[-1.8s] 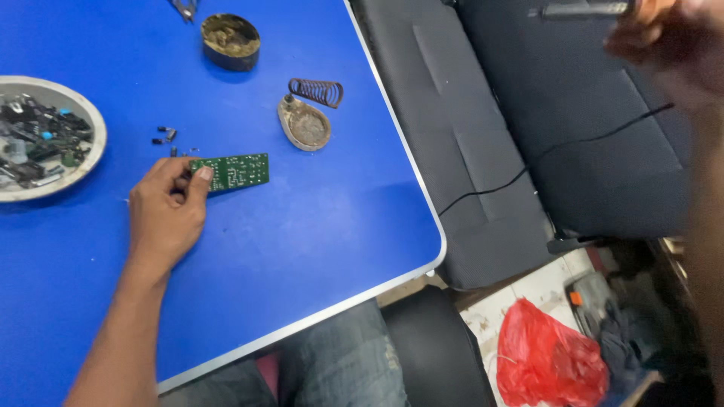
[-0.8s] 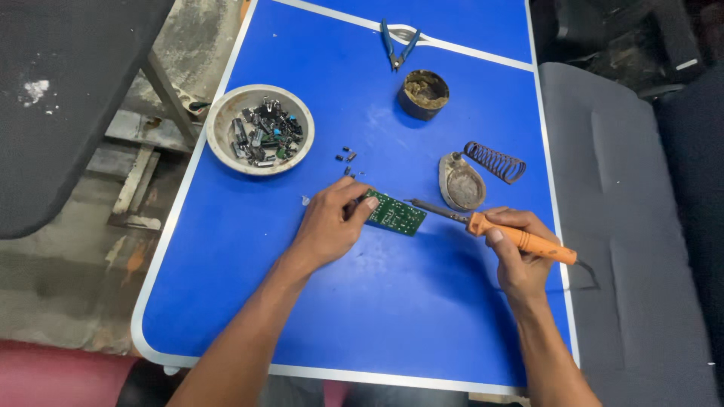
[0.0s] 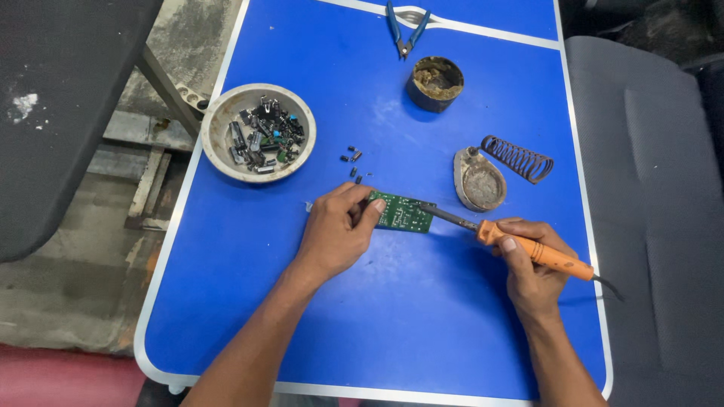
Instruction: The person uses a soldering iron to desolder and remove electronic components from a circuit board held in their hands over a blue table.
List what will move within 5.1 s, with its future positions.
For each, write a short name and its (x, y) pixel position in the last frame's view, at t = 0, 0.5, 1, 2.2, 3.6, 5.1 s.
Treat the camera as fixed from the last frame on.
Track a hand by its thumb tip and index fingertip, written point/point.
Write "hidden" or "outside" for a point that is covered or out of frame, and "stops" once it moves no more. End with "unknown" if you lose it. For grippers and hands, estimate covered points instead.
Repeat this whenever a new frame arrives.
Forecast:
right hand: (508, 237)/(505, 229) (498, 237)/(495, 229) (492, 238)/(490, 230) (484, 239)/(486, 228) (497, 231)/(493, 223) (491, 229)/(491, 216)

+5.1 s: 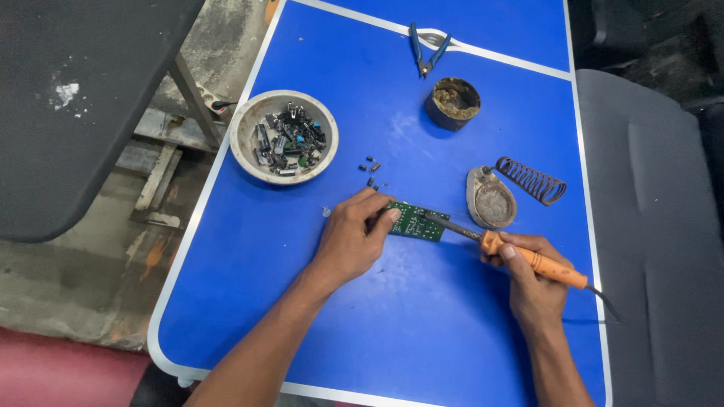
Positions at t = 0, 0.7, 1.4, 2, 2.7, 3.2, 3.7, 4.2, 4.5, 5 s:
orange-handled soldering iron: (498, 245) (496, 247) (496, 247) (496, 250) (493, 258) (485, 262) (469, 273) (460, 274) (456, 277) (469, 272)
left hand: (393, 213)/(398, 209) (393, 213)/(396, 210) (392, 214)/(398, 211) (395, 211)/(394, 217) (395, 210)/(384, 223) stops
right hand: (502, 246)/(502, 234) (499, 250)/(503, 237) (498, 251)/(502, 237) (501, 256)/(501, 246) (496, 264)/(498, 256) (486, 268)/(490, 260) (465, 284)/(470, 274) (454, 284)/(460, 276) (450, 288)/(457, 279) (469, 282)/(474, 270)

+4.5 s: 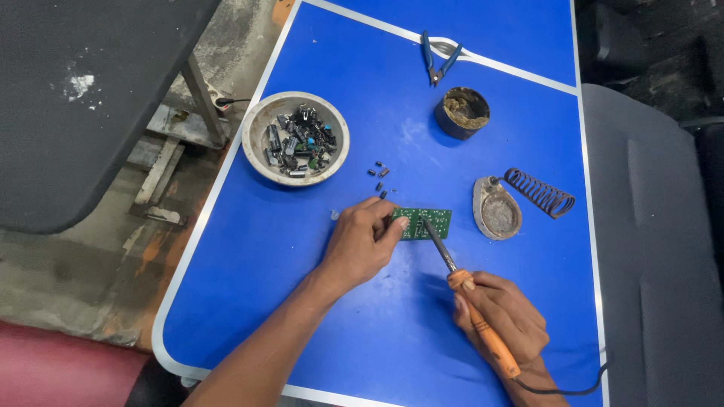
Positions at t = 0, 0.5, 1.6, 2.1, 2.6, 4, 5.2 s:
orange-handled soldering iron: (464, 286) (476, 282) (479, 277) (480, 276) (480, 275) (472, 279) (470, 280)
right hand: (457, 297)/(465, 288) (475, 292)/(481, 280) (481, 285)/(487, 275) (482, 285)/(487, 274) (481, 285)/(488, 275) (470, 291)/(472, 283) (468, 292)/(470, 283)

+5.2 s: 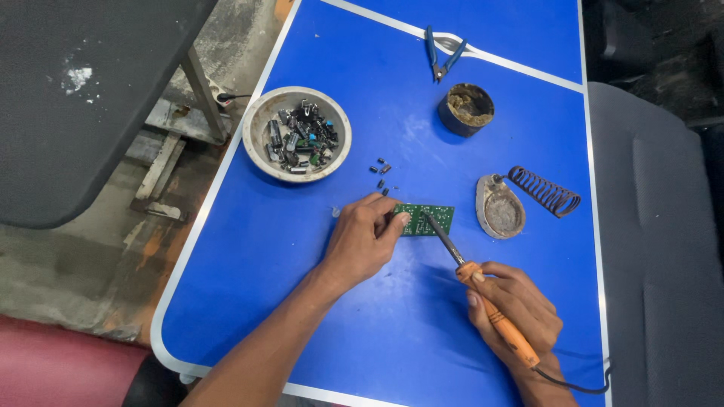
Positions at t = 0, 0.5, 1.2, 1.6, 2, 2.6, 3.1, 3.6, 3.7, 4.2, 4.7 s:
orange-handled soldering iron: (473, 279) (472, 279) (470, 280) (487, 276) (491, 268) (489, 269) (487, 270) (472, 279) stops
right hand: (471, 291)/(473, 282) (470, 293)/(472, 283) (469, 294)/(470, 282) (490, 283)/(492, 274) (498, 272)/(499, 263) (494, 276)/(498, 265) (490, 277)/(494, 265) (469, 286)/(475, 279) (468, 286)/(474, 281) (470, 289)/(480, 285) (475, 287)/(482, 281)

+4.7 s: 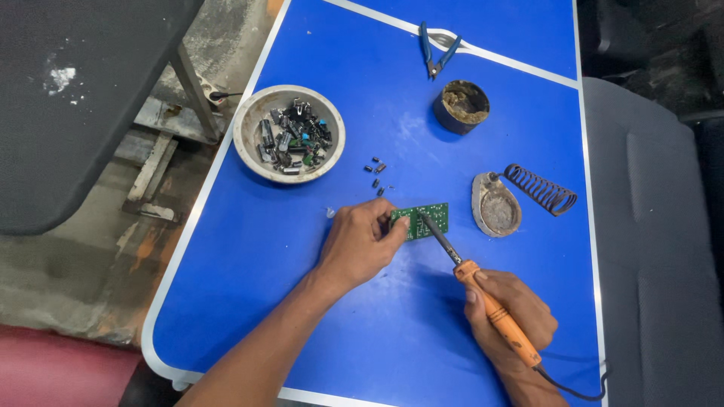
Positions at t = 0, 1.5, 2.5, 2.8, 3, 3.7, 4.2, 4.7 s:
green circuit board: (416, 222) (420, 221) (439, 243) (439, 247) (435, 245) (420, 235) stops
orange-handled soldering iron: (472, 278) (473, 279) (490, 226) (486, 225) (488, 227) (479, 306) (474, 299) (472, 297)
left hand: (404, 220)/(392, 233) (399, 211)/(406, 209) (421, 246)/(428, 233) (426, 251)/(437, 233) (418, 244)/(428, 228) (406, 228)/(414, 220) stops
right hand: (472, 288)/(478, 281) (471, 288)/(478, 280) (478, 239)/(498, 221) (476, 237)/(495, 221) (479, 236)/(499, 222) (481, 317)/(490, 301) (473, 311)/(485, 293) (469, 310)/(481, 293)

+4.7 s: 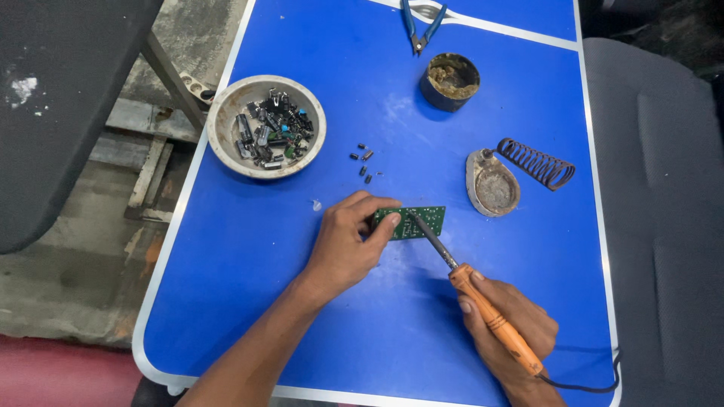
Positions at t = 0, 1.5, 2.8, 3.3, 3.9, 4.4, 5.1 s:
orange-handled soldering iron: (466, 283) (471, 275) (554, 79) (530, 79) outside (546, 79) (607, 67)
right hand: (464, 296)/(476, 277) (471, 282)/(483, 270) (549, 75)/(552, 65) (524, 74)/(528, 65) outside (539, 79)/(545, 64) (617, 64)/(612, 65)

